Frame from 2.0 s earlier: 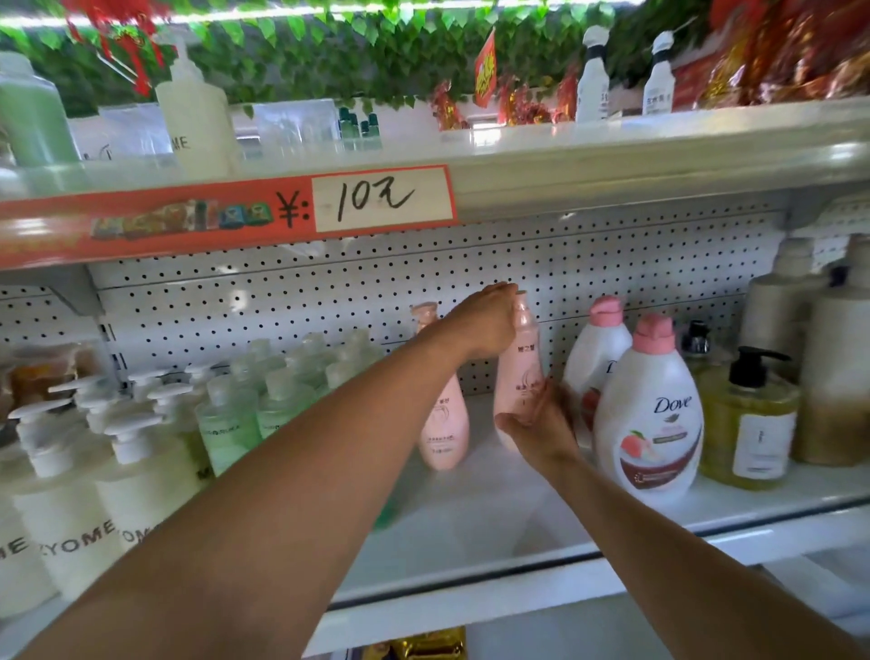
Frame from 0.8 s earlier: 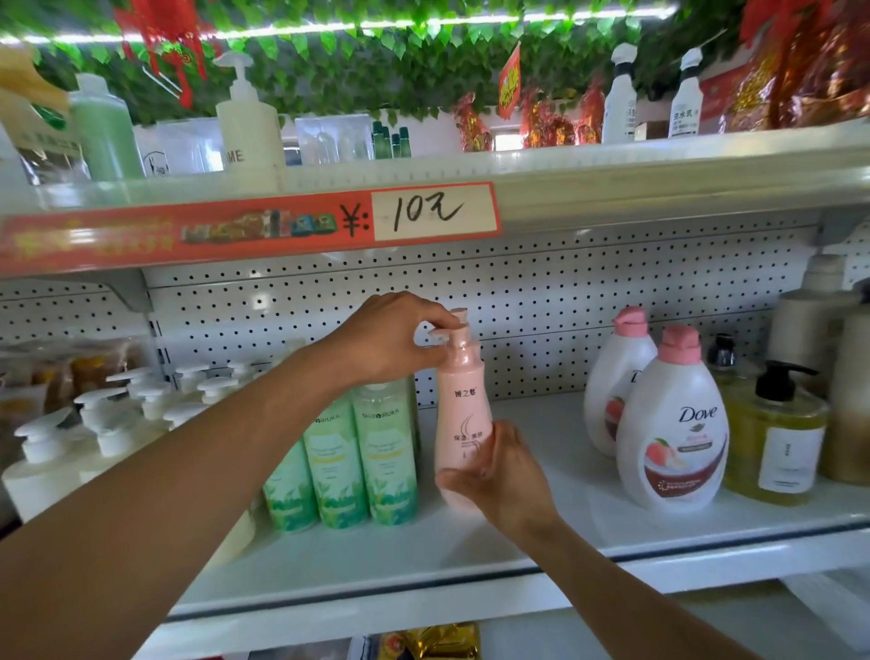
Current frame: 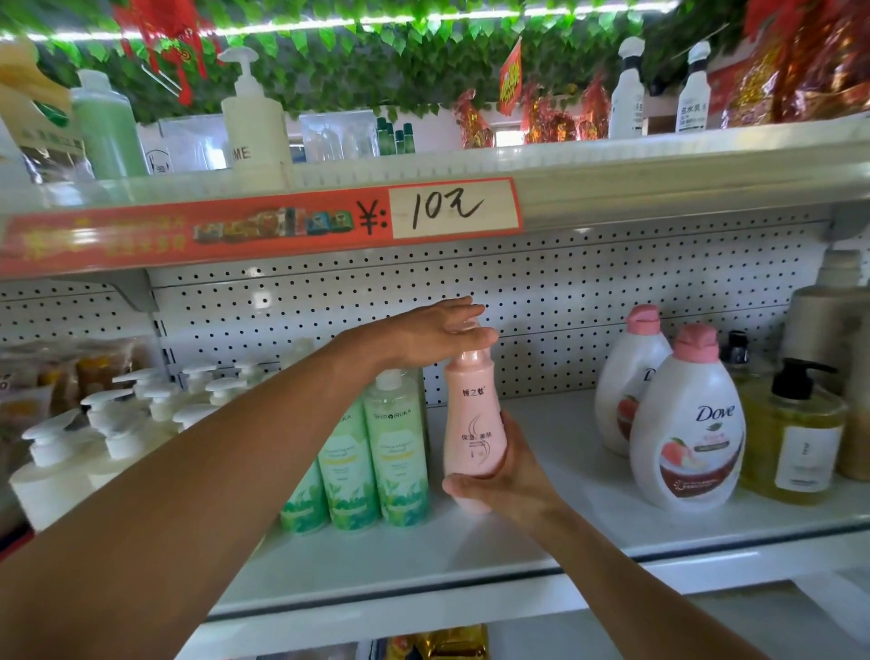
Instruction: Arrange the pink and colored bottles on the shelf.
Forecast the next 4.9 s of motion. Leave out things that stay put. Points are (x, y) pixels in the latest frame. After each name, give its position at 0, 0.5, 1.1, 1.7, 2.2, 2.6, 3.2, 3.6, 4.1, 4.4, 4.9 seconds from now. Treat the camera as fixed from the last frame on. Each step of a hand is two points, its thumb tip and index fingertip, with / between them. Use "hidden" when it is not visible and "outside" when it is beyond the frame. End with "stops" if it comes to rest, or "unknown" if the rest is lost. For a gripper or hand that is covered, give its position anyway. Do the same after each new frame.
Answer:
white Dove bottle with pink pump: (687, 423) (687, 423) (686, 423) (592, 427) (590, 429) (584, 420) (554, 397) (553, 396) (544, 365) stops
white Dove bottle with pink pump: (627, 377) (627, 377) (627, 377) (627, 377) (627, 377) (627, 377) (627, 377) (627, 377) (645, 386) (644, 391) (631, 424)
left hand: (497, 333)/(486, 306) (521, 386)/(527, 340) (694, 496)/(641, 420) (604, 507)/(567, 430) (606, 511)/(558, 437) (605, 478)/(552, 416) (567, 443)/(514, 400) (572, 445)/(515, 398) (659, 448)/(606, 403) (669, 459)/(623, 413) (657, 489)/(595, 442)
right hand: (445, 492)/(478, 422) (539, 479)/(555, 432) (697, 433)/(703, 371) (594, 434)/(608, 383) (600, 392)/(593, 335) (586, 401)/(587, 353) (554, 377)/(559, 338) (611, 324)/(607, 296) (636, 334)/(627, 326) (644, 330)/(629, 328) (619, 352)/(632, 353)

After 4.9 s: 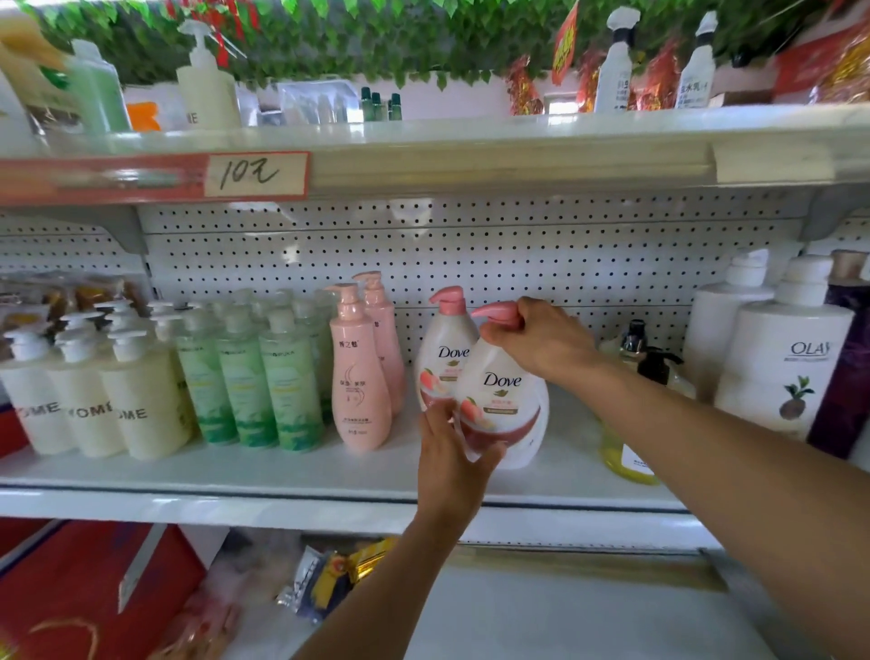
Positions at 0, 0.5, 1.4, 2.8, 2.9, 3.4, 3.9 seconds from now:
white Dove bottle with pink pump: (502, 392) (446, 393) stops
yellow bottle with black pump: (643, 429) (643, 429) (643, 429) (658, 417) (648, 415) (633, 414) (619, 416)
yellow bottle with black pump: (627, 351) (627, 351) (627, 351) (627, 351) (627, 351) (627, 351) (626, 383)
left hand: (504, 449)/(460, 402) (450, 450)/(409, 404) (445, 456)/(408, 407) (662, 453)/(615, 390) (658, 447)/(602, 385) (648, 416)/(582, 342) (631, 419)/(574, 351)
right hand: (483, 323)/(504, 326) (438, 341)/(450, 334) (479, 436)/(493, 390) (660, 445)/(658, 402) (652, 435)/(650, 399) (655, 338)/(656, 322) (647, 362)/(626, 336)

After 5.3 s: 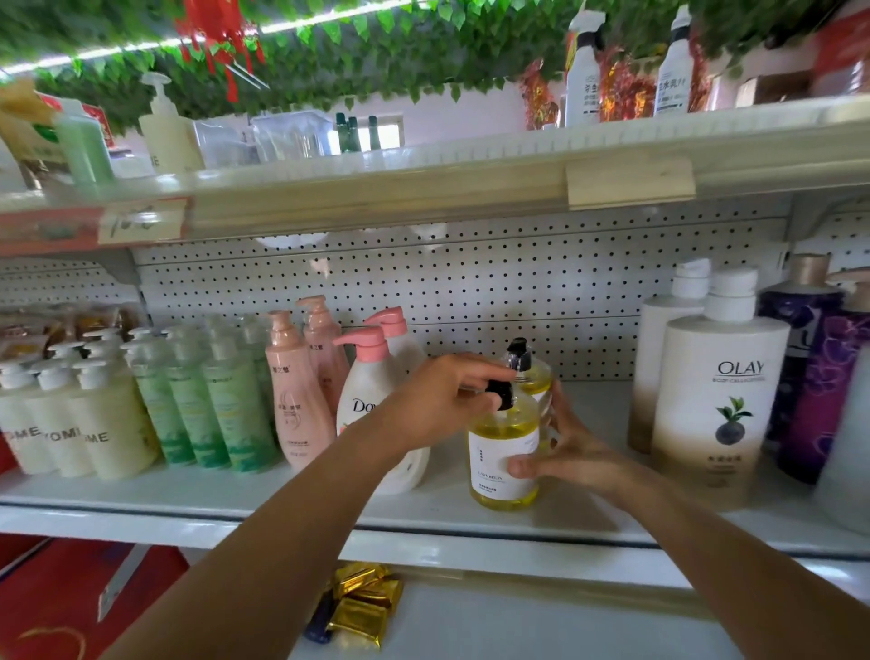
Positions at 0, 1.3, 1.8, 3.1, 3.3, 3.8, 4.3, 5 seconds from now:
yellow bottle with black pump: (503, 448) (478, 438) stops
yellow bottle with black pump: (530, 388) (493, 382) stops
Olay bottle with green leaf: (714, 399) (714, 399) (714, 399) (714, 399) (714, 399) (697, 394) (597, 383) (568, 368)
left hand: (497, 397)/(517, 370) (475, 379)/(485, 370) (468, 380)/(482, 368) (604, 504)/(602, 435) (677, 505)/(644, 429) (697, 498)/(654, 430) (602, 481)/(563, 412) (583, 456)/(542, 383)
right hand: (507, 474)/(521, 371) (466, 474)/(497, 422) (464, 470)/(489, 420) (709, 493)/(728, 452) (735, 488)/(757, 442) (718, 476)/(730, 446) (621, 447)/(642, 420) (621, 425)/(632, 403)

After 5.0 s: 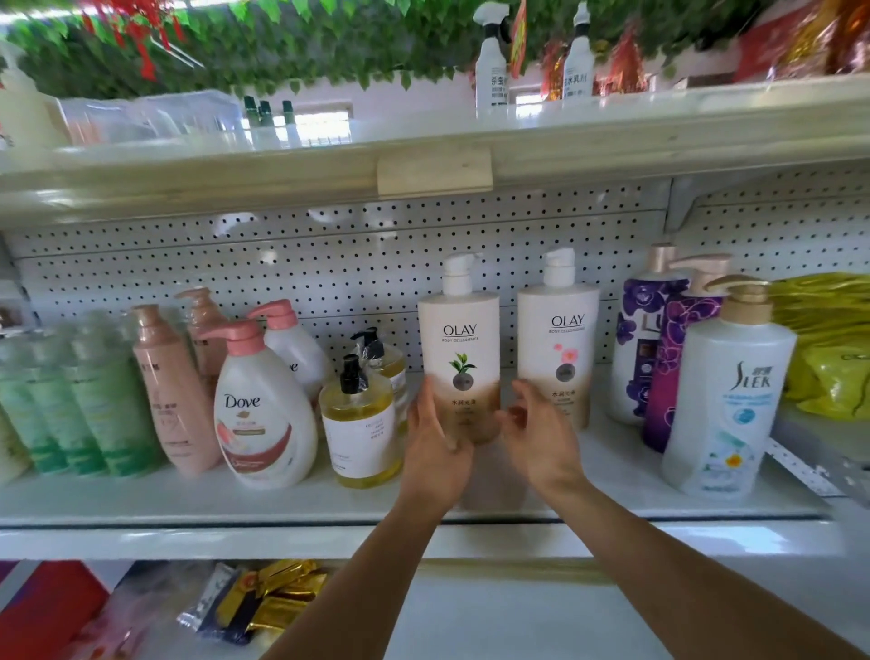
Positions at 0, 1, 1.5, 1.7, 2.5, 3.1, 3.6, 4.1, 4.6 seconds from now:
Olay bottle with green leaf: (461, 357) (462, 359) (459, 362) (475, 315) stops
Olay bottle with pink flower: (557, 344) (553, 357) (534, 386) (511, 389) (458, 388) stops
white Slek bottle with gold pump: (727, 397) (727, 397) (727, 397) (727, 397) (727, 397) (727, 397) (727, 397) (688, 383) (564, 391)
left hand: (462, 440)/(425, 372) (457, 321)/(443, 284) (447, 348)/(439, 303) (441, 435)/(441, 380) (442, 470)/(429, 424) (442, 477)/(420, 426) (649, 482)/(630, 429) (703, 483)/(674, 404) (557, 481)/(560, 415)
right hand: (500, 409)/(513, 387) (515, 394)/(568, 365) (494, 418)/(553, 386) (470, 424)/(530, 395) (433, 464)/(484, 420) (484, 467)/(505, 410) (699, 451)/(766, 401) (682, 466)/(710, 423) (561, 463)/(593, 432)

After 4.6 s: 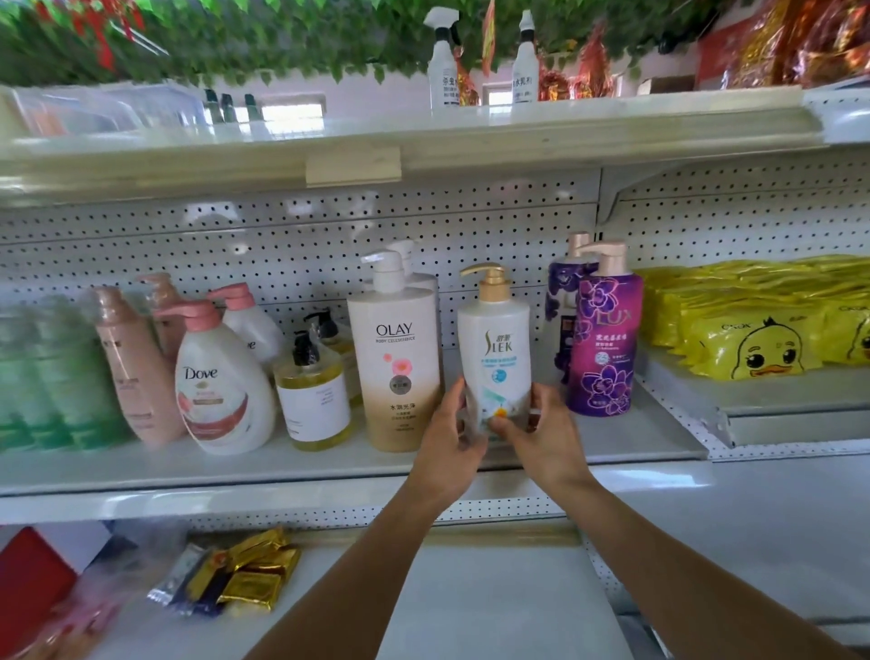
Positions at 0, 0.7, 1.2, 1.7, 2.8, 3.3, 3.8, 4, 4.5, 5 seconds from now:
magenta Lux pump bottle: (605, 336) (605, 336) (621, 333) (598, 350) (579, 355) (571, 356) stops
white and purple Lux bottle: (564, 302) (564, 302) (564, 302) (564, 302) (564, 302) (595, 320) (598, 323) (613, 328) (658, 345) (658, 342)
left hand: (484, 435)/(482, 376) (484, 448)/(467, 395) (496, 432)/(482, 387) (495, 421)/(470, 382) (524, 299)/(460, 262) (515, 303)/(456, 263) stops
right hand: (490, 421)/(519, 394) (543, 400)/(578, 364) (559, 375)/(608, 342) (546, 397)/(590, 362) (578, 308)/(585, 295) (558, 275)/(575, 249) (559, 287)/(578, 266) (578, 291)/(599, 268) (628, 307)/(645, 277) (629, 273)/(681, 197)

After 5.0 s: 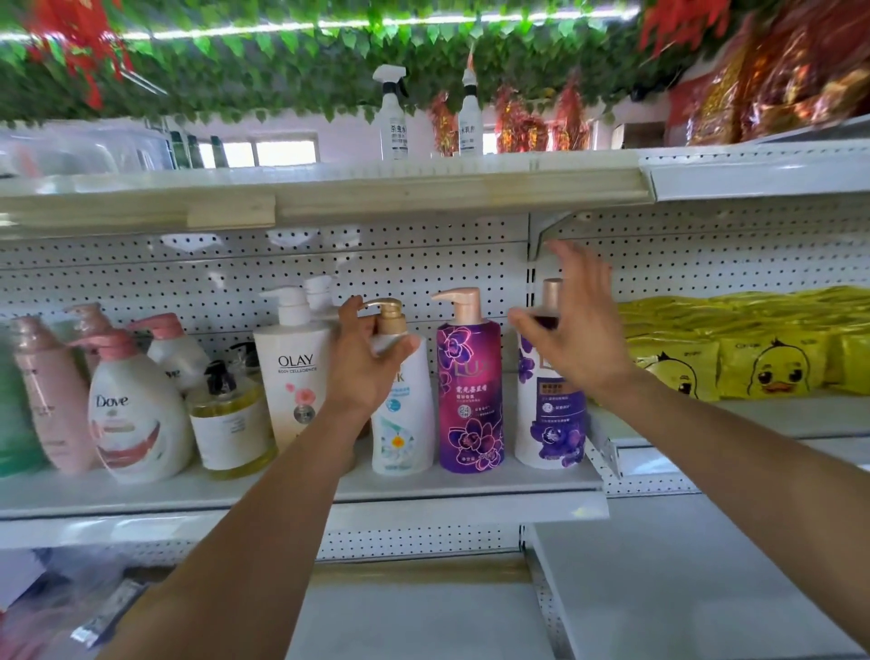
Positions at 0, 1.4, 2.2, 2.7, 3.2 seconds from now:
white Slek bottle with gold pump: (402, 395) (398, 394) (390, 397) (388, 395) (377, 395)
left hand: (416, 337)/(365, 297) (408, 343)/(374, 303) (310, 360)/(252, 306) (308, 364)/(269, 316) (289, 373)/(262, 319)
right hand: (507, 310)/(550, 243) (439, 344)/(463, 309) (362, 362)/(395, 282) (367, 373)/(400, 295) (370, 369)/(398, 300)

